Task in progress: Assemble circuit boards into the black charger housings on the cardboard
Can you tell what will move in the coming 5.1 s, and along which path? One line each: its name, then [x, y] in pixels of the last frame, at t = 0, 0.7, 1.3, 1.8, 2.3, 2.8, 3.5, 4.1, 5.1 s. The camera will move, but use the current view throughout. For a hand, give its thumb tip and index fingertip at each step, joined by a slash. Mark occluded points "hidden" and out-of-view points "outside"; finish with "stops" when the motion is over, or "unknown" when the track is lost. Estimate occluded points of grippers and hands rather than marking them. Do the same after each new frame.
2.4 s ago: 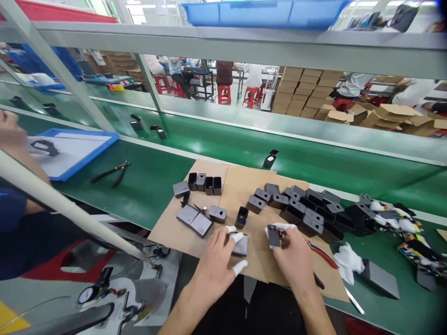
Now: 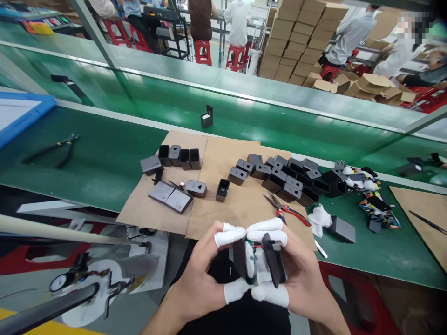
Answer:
black charger housing: [242, 261] [240, 272] [249, 273] [247, 255] [255, 252] [258, 254] [263, 260] [259, 256] [244, 230]
green circuit board with black plug cap: [263, 262] [244, 244] [245, 235] hidden hidden hidden hidden hidden hidden
left hand: [252, 287]/[247, 238] [221, 280]/[240, 243] [240, 312]/[228, 233] [253, 289]/[231, 239] [256, 278]/[243, 243] [264, 280]/[237, 238] unknown
right hand: [251, 297]/[251, 242] [241, 296]/[260, 239] outside/[266, 235] [264, 257]/[253, 229] [266, 246]/[262, 228] [269, 248]/[265, 230] [270, 250]/[267, 236] [270, 251]/[262, 227] [258, 226]/[258, 214]

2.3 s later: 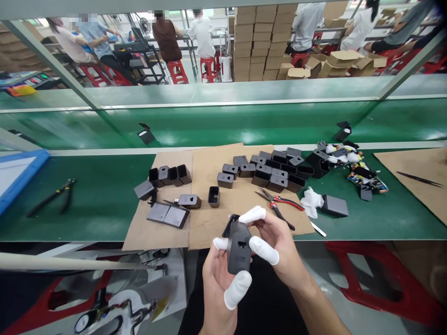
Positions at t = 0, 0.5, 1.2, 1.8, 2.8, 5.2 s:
black charger housing: [239, 248] [241, 248] [242, 252] [245, 250] [232, 230] [238, 203]
right hand: [246, 239]/[244, 225] [248, 240]/[246, 226] [248, 242]/[247, 230] [253, 243]/[243, 223] [244, 223]/[243, 213] [243, 211]/[236, 198]

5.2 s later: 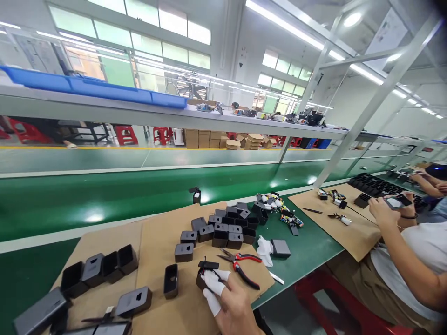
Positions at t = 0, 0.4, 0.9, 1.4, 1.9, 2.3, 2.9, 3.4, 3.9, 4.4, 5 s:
black charger housing: [205, 278] [205, 282] [215, 321] outside outside outside outside [226, 317] [232, 316] [215, 290] [205, 291]
green circuit board with black plug cap: [209, 269] [207, 276] [219, 305] [226, 322] [225, 323] [223, 323] [225, 317] hidden hidden hidden hidden
right hand: [211, 288]/[202, 272] [206, 297]/[198, 283] [224, 334]/[223, 298] outside/[230, 316] outside/[226, 315] outside/[230, 310] outside/[226, 313] [234, 314]/[231, 294] [237, 309]/[228, 316] [222, 299]/[216, 292] [213, 299]/[208, 287]

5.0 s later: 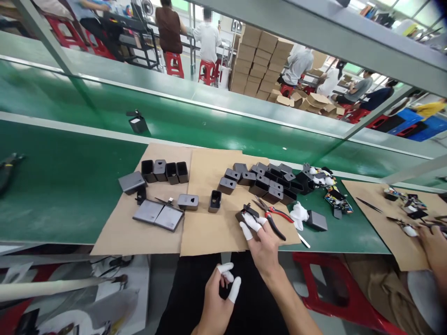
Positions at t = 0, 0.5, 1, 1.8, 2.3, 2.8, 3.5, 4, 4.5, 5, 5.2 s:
red-and-black needle-nose pliers: [270, 212] [270, 212] [270, 212] [270, 212] [270, 212] [270, 212] [270, 213] [258, 216] [255, 220] [255, 221] [267, 224]
black charger housing: [246, 217] [245, 213] [250, 213] [247, 208] [244, 121] [228, 127] stops
dark charger housing with port cutout: [188, 201] [188, 201] [188, 201] [188, 201] [188, 201] [188, 201] [188, 202] [190, 220] [201, 203] stops
dark charger with loose plug cap: [169, 218] [169, 218] [169, 218] [169, 218] [169, 218] [169, 218] [169, 218] [169, 218] [173, 215] [163, 241] [175, 253]
right hand: [247, 225]/[244, 216] [245, 224]/[245, 214] [254, 218]/[257, 208] [253, 212]/[248, 210] [248, 138]/[254, 133] [259, 143]/[265, 143] [272, 221]/[272, 222] [266, 228]/[264, 230] [265, 233]/[264, 235] [268, 234]/[264, 234] [270, 232]/[269, 237]

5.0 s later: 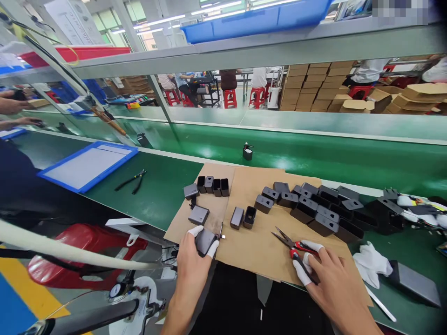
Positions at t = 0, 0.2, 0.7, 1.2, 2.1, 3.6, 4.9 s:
red-and-black needle-nose pliers: [295, 249] [307, 255] [312, 292] [313, 297] [305, 277] [304, 275] [299, 250]
dark charger with loose plug cap: [205, 241] [212, 254] [248, 264] [250, 272] [257, 261] [262, 274] [228, 248]
left hand: [213, 240]/[202, 229] [205, 238]/[217, 241] [248, 245]/[252, 247] [252, 256]/[254, 251] [267, 259]/[268, 253] [253, 275]/[259, 266] [237, 252]/[225, 233]
right hand: [311, 270]/[307, 269] [309, 265]/[310, 273] [323, 315]/[322, 326] [322, 317]/[325, 328] [313, 289]/[307, 284] [317, 279]/[312, 277] [307, 252]/[308, 258]

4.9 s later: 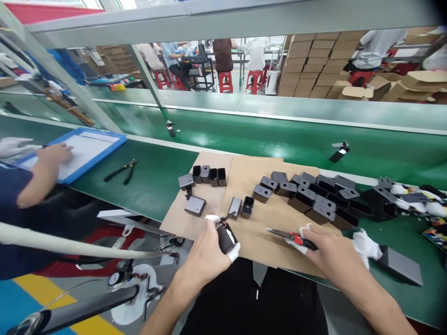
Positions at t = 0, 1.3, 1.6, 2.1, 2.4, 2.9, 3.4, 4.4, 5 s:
red-and-black needle-nose pliers: [296, 238] [292, 242] [289, 243] [312, 257] [337, 285] [330, 273] [316, 276] [313, 276] [310, 278]
dark charger with loose plug cap: [226, 238] [217, 205] stops
dark charger with loose plug cap: [195, 206] [197, 204] [191, 214] [212, 249] [250, 260] [252, 258] [256, 265] [256, 260] [256, 259]
left hand: [235, 242]/[222, 224] [202, 206]/[197, 197] [197, 212]/[190, 203] [218, 252]/[211, 226] [250, 263]/[257, 243] [257, 273]/[256, 242] [256, 241]/[256, 257] [257, 242]/[260, 253] [261, 247]/[261, 254]
right hand: [303, 240]/[304, 245] [289, 244]/[286, 240] [288, 244]/[287, 245] [316, 258]/[314, 269] [366, 297]/[354, 305] [365, 284]/[355, 297] [348, 288]/[338, 298] [342, 289]/[334, 296] [340, 294]/[328, 287]

